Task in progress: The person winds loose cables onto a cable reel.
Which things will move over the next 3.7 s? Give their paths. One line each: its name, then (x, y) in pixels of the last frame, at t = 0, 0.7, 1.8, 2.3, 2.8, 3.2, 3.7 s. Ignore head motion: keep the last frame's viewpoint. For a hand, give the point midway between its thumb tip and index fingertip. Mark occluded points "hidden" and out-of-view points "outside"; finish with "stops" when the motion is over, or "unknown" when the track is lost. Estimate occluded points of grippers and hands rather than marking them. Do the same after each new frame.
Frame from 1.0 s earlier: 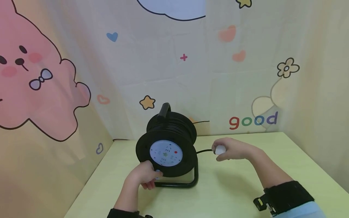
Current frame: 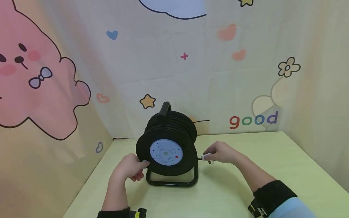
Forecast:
white plug on black cable: (207, 157) (197, 166) hidden hidden hidden (141, 132) (147, 122)
left hand: (150, 164) (146, 156) (154, 139) (167, 135) (184, 142) (193, 152) (193, 163)
right hand: (204, 155) (197, 160) (197, 131) stops

